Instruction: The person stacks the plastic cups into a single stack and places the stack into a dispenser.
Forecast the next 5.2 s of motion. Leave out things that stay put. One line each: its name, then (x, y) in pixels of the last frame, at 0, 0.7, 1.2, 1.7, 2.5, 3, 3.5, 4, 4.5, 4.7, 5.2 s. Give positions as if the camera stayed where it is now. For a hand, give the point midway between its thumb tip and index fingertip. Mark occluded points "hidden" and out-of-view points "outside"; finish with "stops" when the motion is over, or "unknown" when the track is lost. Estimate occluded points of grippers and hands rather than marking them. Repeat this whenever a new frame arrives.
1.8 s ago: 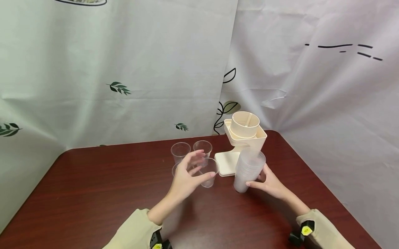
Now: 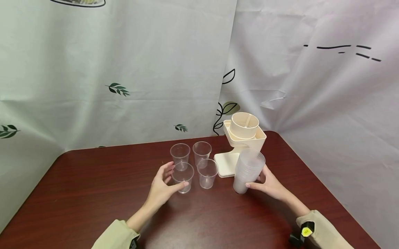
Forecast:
clear plastic cup: (183, 178) (183, 178) (183, 178) (183, 177) (183, 172) (184, 167) (191, 165) (200, 158) (211, 156) (215, 154) (229, 149)
left hand: (176, 173) (182, 175) (184, 175) (183, 175) (183, 169) (185, 163) (189, 161) (197, 155) (209, 153) (214, 151) (227, 144)

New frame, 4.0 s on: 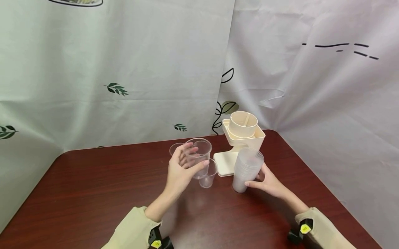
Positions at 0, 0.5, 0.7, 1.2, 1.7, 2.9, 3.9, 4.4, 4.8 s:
clear plastic cup: (198, 157) (209, 155) (213, 153) (227, 148) (237, 144) (252, 143) (251, 154) (250, 159) (250, 161)
left hand: (197, 154) (208, 152) (213, 150) (226, 143) (235, 138) (248, 136) (249, 144) (249, 150) (249, 152)

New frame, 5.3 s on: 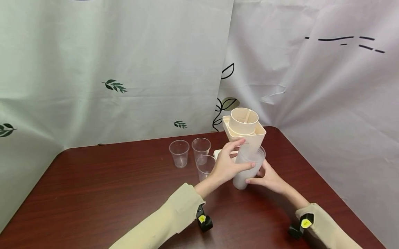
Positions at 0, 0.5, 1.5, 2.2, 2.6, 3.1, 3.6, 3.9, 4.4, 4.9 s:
left hand: (248, 152) (248, 152) (239, 150) (202, 146) (182, 148) (163, 149) (166, 151) (169, 152) (174, 152) (178, 151)

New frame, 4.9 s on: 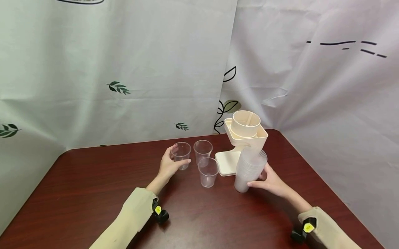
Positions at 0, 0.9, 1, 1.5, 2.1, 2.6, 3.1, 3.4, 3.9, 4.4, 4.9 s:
clear plastic cup: (181, 156) (181, 159) (182, 159) (181, 157) (184, 155) (188, 152) (194, 147) (200, 146) (211, 144) (222, 142) (235, 139)
left hand: (179, 153) (179, 156) (179, 156) (178, 154) (182, 151) (184, 149) (188, 143) (196, 143) (207, 141) (220, 138) (232, 133)

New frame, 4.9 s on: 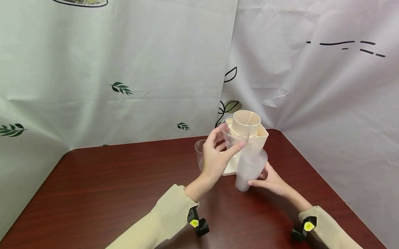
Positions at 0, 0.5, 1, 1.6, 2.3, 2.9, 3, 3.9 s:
clear plastic cup: (236, 138) (247, 137) (253, 139) (255, 144) (256, 153) (255, 158) (254, 159) (253, 162)
left hand: (232, 132) (243, 132) (250, 134) (252, 140) (253, 147) (253, 149) (253, 149) (251, 152)

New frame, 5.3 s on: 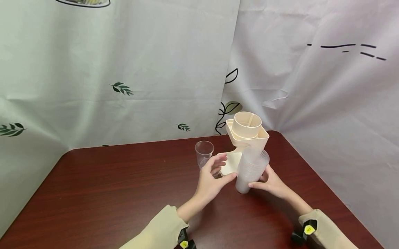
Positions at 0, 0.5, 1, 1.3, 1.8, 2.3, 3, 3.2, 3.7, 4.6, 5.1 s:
clear plastic cup: (209, 171) (209, 171) (209, 171) (210, 173) (210, 172) (213, 171) (221, 166) (223, 162) (229, 153) (246, 143) (252, 143)
left hand: (230, 165) (211, 167) (205, 169) (206, 170) (208, 172) (210, 171) (220, 162) (223, 158) (230, 148) (244, 136) (250, 137)

